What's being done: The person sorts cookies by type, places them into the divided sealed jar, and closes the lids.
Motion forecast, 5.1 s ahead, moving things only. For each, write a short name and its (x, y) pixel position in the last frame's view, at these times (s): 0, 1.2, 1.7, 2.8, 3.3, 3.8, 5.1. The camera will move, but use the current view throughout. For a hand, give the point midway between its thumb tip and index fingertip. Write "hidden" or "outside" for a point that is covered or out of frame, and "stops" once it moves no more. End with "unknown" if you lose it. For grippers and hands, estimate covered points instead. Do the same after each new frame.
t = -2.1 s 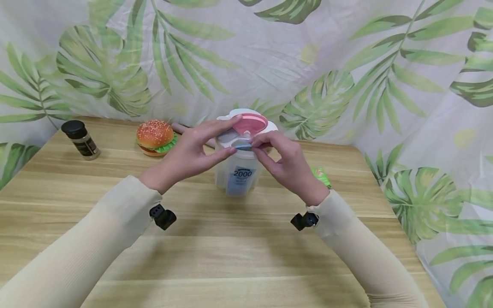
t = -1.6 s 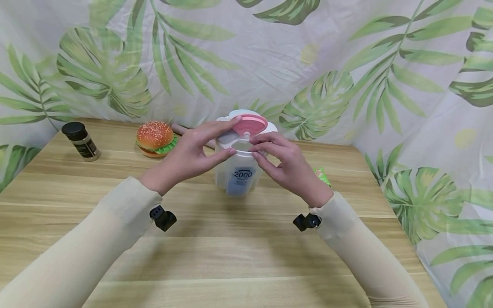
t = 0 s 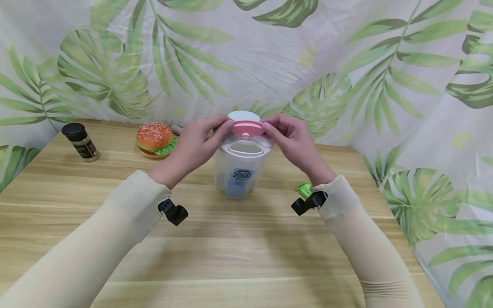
left hand: (225, 130) (225, 146) (225, 149) (202, 137) (220, 176) (221, 175) (205, 140)
right hand: (252, 127) (251, 152) (251, 155) (274, 130) (257, 129) (255, 133) (261, 166)

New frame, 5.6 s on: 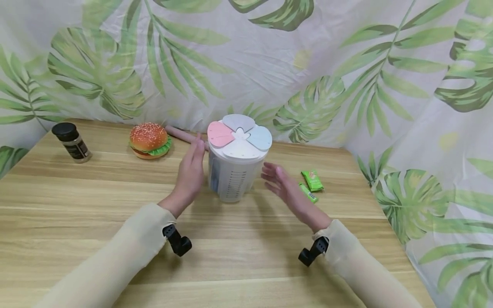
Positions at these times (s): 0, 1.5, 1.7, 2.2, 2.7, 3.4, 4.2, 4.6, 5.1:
left hand: (195, 137) (219, 153) (220, 151) (222, 145) stops
right hand: (261, 164) (249, 155) (248, 153) (249, 141) (248, 130) (248, 129) (298, 163) (302, 171) (301, 172)

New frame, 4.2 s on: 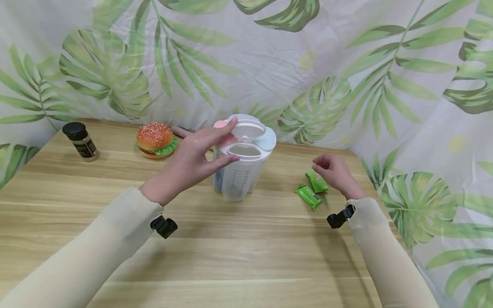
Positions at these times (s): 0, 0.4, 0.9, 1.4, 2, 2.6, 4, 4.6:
green cookie packet: (317, 181) (315, 182) (316, 181) (317, 178) (306, 149) (275, 131) (235, 187) (235, 187)
right hand: (303, 164) (307, 172) (305, 173) (306, 170) (296, 140) (271, 124) (247, 158) (289, 175)

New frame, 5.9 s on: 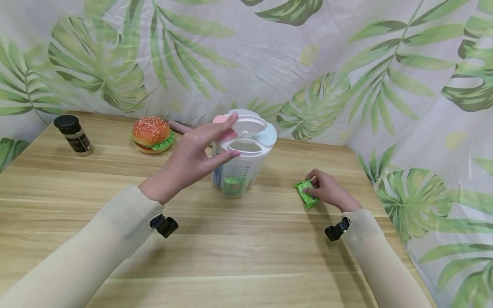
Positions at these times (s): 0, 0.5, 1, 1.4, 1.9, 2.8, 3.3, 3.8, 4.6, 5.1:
green cookie packet: (307, 194) (305, 171) (296, 133) (269, 128) (251, 136) (246, 145) (244, 152) (238, 173) stops
right hand: (294, 184) (294, 162) (295, 126) (270, 124) (251, 135) (244, 147) (245, 154) (255, 136) (250, 126) (249, 145)

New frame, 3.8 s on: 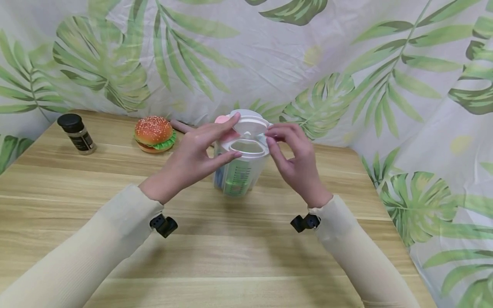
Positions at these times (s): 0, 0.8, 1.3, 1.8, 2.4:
left hand: (229, 138) (231, 129) (230, 143) (230, 147) (229, 149)
right hand: (257, 137) (252, 127) (251, 145) (251, 154) (250, 156)

